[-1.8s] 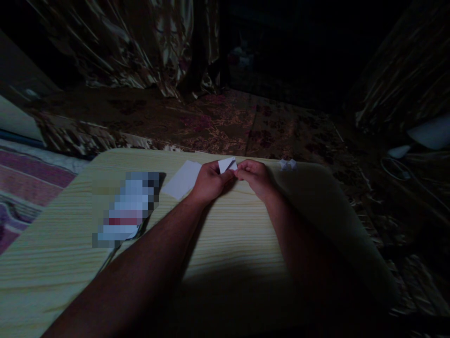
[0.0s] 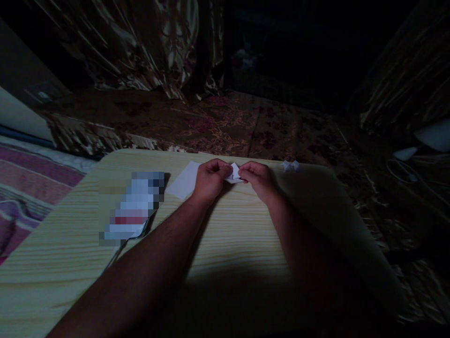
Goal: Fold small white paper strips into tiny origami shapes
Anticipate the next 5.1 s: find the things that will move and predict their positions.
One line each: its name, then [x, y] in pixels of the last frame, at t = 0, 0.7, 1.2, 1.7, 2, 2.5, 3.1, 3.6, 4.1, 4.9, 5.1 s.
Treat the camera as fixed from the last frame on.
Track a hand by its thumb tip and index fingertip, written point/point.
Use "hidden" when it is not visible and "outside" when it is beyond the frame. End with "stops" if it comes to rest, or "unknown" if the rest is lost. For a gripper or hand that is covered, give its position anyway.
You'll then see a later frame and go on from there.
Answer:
left hand: [232, 168]/[230, 170] [237, 172]/[233, 162] [237, 171]/[234, 161] [235, 171]/[237, 161] [234, 171]/[238, 162] [235, 170]/[237, 165] [233, 170]/[236, 164] [233, 169]/[235, 167] [236, 169]/[233, 164] [242, 172]/[237, 165] [241, 170]/[236, 165]
right hand: [239, 172]/[239, 172] [243, 170]/[242, 162] [241, 168]/[245, 166] [236, 173]/[241, 163] [239, 167]/[243, 163] [243, 166]/[242, 162] [245, 167]/[243, 164] [248, 172]/[243, 169] [241, 169]/[242, 161] [242, 168]/[242, 170] [242, 168]/[242, 169]

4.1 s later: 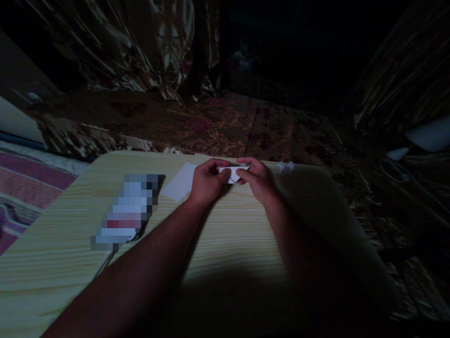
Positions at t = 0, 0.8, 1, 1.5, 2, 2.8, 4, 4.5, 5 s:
right hand: [237, 170]/[238, 162] [238, 169]/[238, 171] stops

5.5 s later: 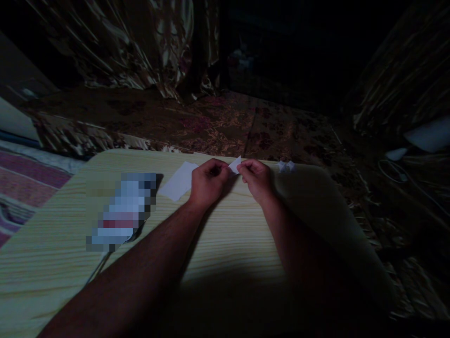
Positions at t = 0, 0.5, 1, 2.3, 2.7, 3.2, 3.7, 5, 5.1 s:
right hand: [239, 165]/[240, 169] [239, 165]/[240, 169] [238, 166]/[239, 169] [234, 170]/[238, 173] [233, 172]/[236, 173] [231, 174]/[233, 175] [231, 173]/[233, 175] [235, 172]/[232, 171] [235, 172]/[233, 172]

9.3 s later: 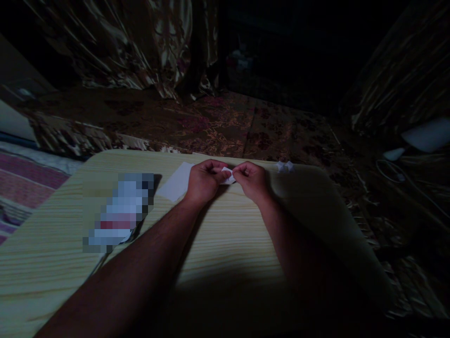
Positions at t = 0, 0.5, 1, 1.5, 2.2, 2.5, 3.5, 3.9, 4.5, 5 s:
left hand: [233, 171]/[227, 167] [230, 169]/[227, 170] [227, 168]/[225, 172] [232, 172]/[226, 175] [233, 173]/[227, 177] [232, 173]/[226, 175] [222, 164]/[220, 165] [229, 171]/[226, 165] stops

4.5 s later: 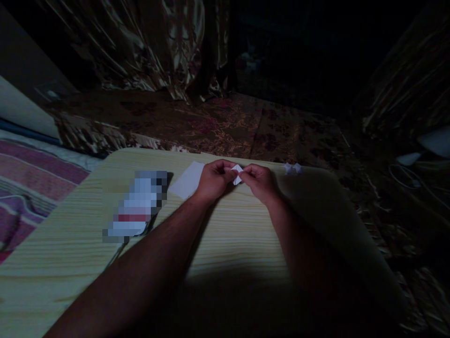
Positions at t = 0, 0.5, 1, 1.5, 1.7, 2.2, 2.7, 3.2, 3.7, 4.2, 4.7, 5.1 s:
left hand: [240, 172]/[237, 168] [239, 170]/[236, 168] [237, 172]/[234, 166] [236, 169]/[233, 165] [235, 168]/[232, 160] [235, 168]/[233, 161] [240, 173]/[238, 161] [235, 173]/[235, 166] stops

